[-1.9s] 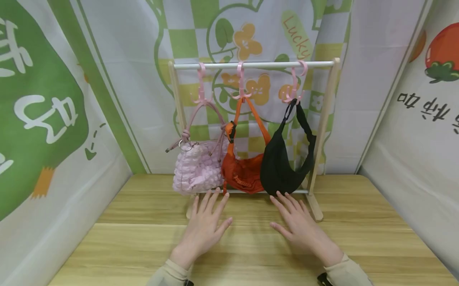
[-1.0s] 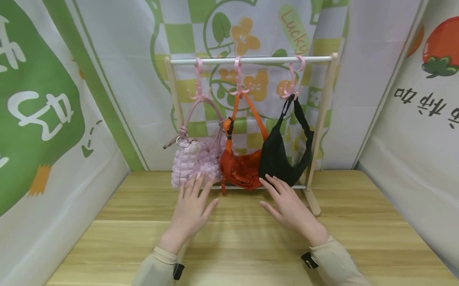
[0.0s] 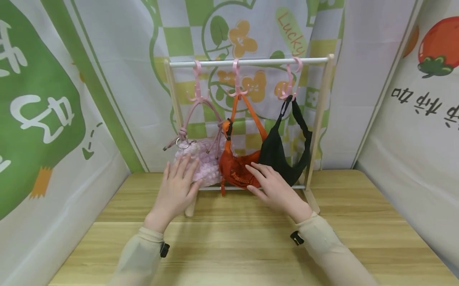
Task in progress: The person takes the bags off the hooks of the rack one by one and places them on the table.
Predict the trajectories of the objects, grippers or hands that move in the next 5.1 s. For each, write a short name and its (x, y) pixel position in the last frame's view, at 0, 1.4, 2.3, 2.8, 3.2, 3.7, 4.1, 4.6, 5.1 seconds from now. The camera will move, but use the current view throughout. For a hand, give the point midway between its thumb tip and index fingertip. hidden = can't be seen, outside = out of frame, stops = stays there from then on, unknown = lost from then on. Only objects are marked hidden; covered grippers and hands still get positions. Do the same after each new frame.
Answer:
left hand: (194, 170) (191, 149) (190, 133) (187, 123) (186, 116) (183, 106) (183, 99) (184, 87) (187, 76)
right hand: (241, 175) (231, 153) (222, 140) (218, 130) (217, 126) (216, 118) (215, 114) (214, 111) (214, 109)

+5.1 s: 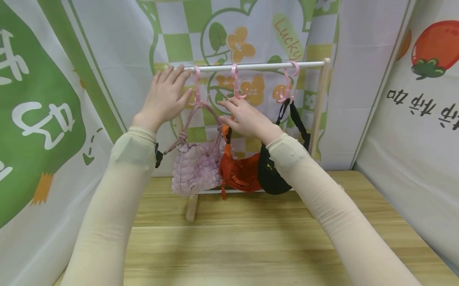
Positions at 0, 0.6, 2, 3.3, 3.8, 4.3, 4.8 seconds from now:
right hand: (213, 112) (212, 111) (203, 109) (205, 113) (208, 113) stops

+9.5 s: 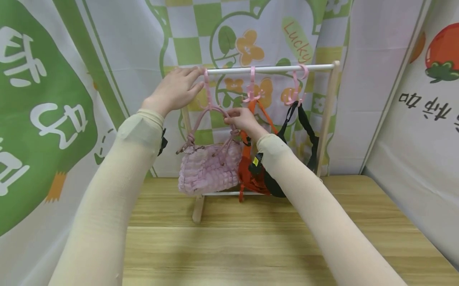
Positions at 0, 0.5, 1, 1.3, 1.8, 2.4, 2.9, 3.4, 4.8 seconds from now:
pink puffy handbag: (209, 168) (209, 167) (209, 168) (209, 167) (210, 166) (212, 163) (213, 161) (214, 158) (215, 164)
right hand: (218, 118) (219, 117) (219, 114) (220, 113) (220, 110) (219, 105) (219, 103) (220, 99) (222, 101)

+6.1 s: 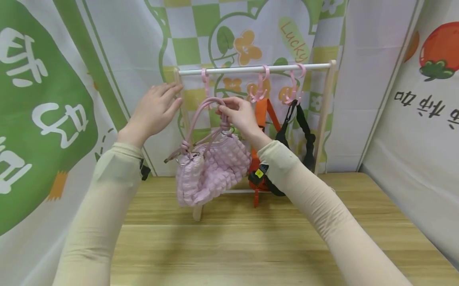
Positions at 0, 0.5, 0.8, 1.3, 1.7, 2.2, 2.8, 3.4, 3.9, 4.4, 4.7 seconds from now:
pink puffy handbag: (212, 169) (211, 170) (211, 169) (210, 170) (210, 171) (205, 176) (205, 180) (209, 180) (209, 181) stops
left hand: (178, 94) (173, 107) (176, 117) (181, 132) (187, 144) (178, 146) (175, 146) (176, 141) (175, 140) stops
right hand: (213, 105) (209, 107) (208, 107) (208, 107) (208, 108) (209, 112) (211, 116) (218, 118) (219, 121) (220, 127) (222, 130)

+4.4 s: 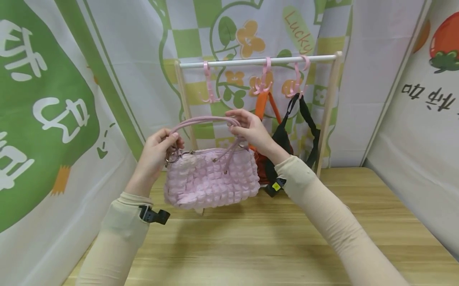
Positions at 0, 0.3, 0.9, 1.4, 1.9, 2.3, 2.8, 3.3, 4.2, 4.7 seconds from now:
pink puffy handbag: (212, 178) (212, 180) (215, 180) (217, 182) (219, 184) (220, 185) (222, 186) (225, 189) stops
left hand: (174, 136) (173, 135) (173, 134) (172, 138) (170, 143) (170, 146) (171, 148) (176, 156) (175, 163) (173, 163)
right hand: (222, 122) (224, 125) (229, 132) (231, 137) (232, 141) (234, 139) (237, 140) (241, 144) (244, 146) (245, 150)

